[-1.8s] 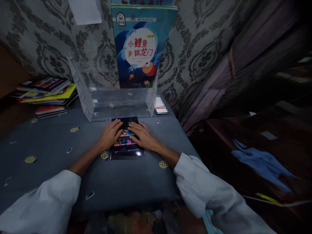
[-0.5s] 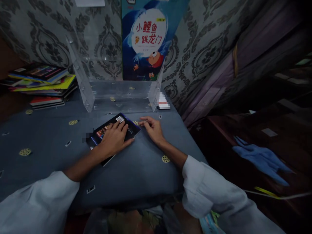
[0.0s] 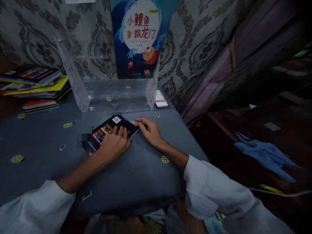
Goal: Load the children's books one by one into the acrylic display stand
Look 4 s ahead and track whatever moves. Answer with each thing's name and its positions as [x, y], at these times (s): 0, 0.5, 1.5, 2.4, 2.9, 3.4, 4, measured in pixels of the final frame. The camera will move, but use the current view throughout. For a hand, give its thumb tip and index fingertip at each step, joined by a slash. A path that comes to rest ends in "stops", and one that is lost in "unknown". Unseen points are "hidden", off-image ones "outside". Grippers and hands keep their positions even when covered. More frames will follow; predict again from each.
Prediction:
dark blue military sports book: [110, 136] [110, 136] [112, 139] [110, 144] [112, 140] [131, 147] [130, 137]
left hand: [129, 138]/[126, 130] [128, 138]/[125, 130] [114, 124]/[110, 116] [113, 124]/[109, 119] [114, 123]/[117, 123] [106, 145]/[113, 148] [112, 142]/[119, 138]
right hand: [139, 123]/[134, 120] [139, 125]/[133, 123] [135, 129]/[130, 126] [119, 162]/[113, 160] [121, 162]/[113, 159] unknown

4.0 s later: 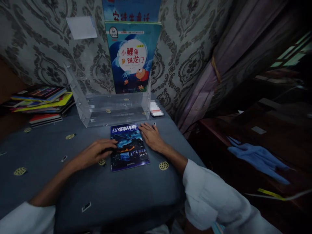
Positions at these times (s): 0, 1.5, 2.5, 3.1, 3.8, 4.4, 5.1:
left hand: [111, 151]/[117, 147] [132, 129]/[139, 126] [133, 131]/[139, 127] [140, 161]/[147, 148] [129, 151]/[132, 135] [135, 183]/[140, 157] [128, 169]/[138, 159]
right hand: [142, 132]/[137, 127] [137, 136]/[133, 131] [150, 171]/[141, 162] [150, 170]/[139, 162] [150, 171]/[140, 162] [150, 171]/[141, 163] [109, 141]/[108, 133]

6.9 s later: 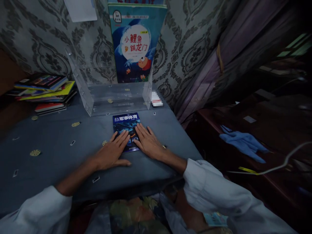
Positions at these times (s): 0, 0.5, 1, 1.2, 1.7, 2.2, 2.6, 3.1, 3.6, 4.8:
dark blue military sports book: [128, 133] [128, 133] [128, 133] [128, 133] [128, 133] [127, 131] [127, 131] [129, 125] [129, 105] [142, 53]
left hand: [131, 164]/[132, 136] [129, 163]/[133, 141] [126, 140]/[124, 125] [126, 140]/[124, 125] [126, 139]/[120, 126] [121, 131]/[116, 120] [121, 126]/[120, 122] [120, 121]/[117, 116] [118, 111]/[114, 101] [120, 72]/[122, 69]
right hand: [133, 140]/[133, 127] [133, 140]/[133, 128] [133, 141]/[129, 131] [128, 136]/[124, 128] [129, 126]/[133, 117] [130, 129]/[134, 119] [130, 130]/[134, 119] [136, 124]/[137, 117] [141, 111]/[140, 109] [151, 69]/[152, 67]

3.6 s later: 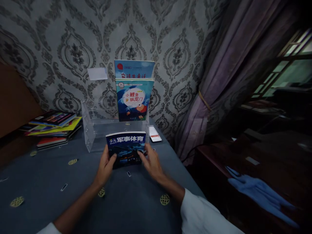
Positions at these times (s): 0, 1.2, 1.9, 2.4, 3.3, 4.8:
dark blue military sports book: [127, 150] [138, 111] [136, 117] stops
left hand: [116, 151]/[114, 140] [121, 116]/[123, 114] [125, 119]/[124, 116] [125, 119]/[123, 117] [125, 119]/[123, 117] [123, 119]/[120, 117]
right hand: [139, 151]/[138, 149] [146, 115]/[147, 113] [148, 118]/[147, 113] [149, 118]/[146, 111] stops

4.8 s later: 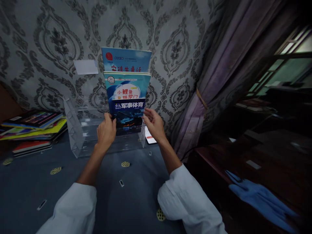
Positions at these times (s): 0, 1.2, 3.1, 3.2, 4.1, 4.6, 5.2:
black book with magenta trim: [34, 119] [34, 119] [34, 119] [34, 119] [26, 120] [21, 127] [21, 140]

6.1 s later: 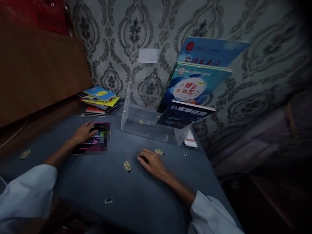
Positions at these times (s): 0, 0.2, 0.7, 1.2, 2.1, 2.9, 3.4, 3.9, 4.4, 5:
black book with magenta trim: [93, 138] [93, 139] [115, 156] [155, 167] [158, 166] stops
left hand: [96, 130]/[95, 123] [97, 132]/[97, 126] [117, 146]/[118, 138] [148, 155]/[151, 146] [148, 154]/[150, 145] [154, 155]/[163, 151] [161, 161]/[168, 161] [159, 168]/[170, 172] [161, 189]/[173, 196] [149, 153]/[155, 149]
right hand: [138, 157]/[139, 161] [150, 155]/[147, 156] [153, 153]/[149, 152] [158, 152]/[155, 148] [166, 155]/[161, 149] [171, 150]/[165, 145] [171, 151]/[165, 146] [171, 151]/[165, 146] [170, 150]/[164, 146] [163, 154]/[161, 149]

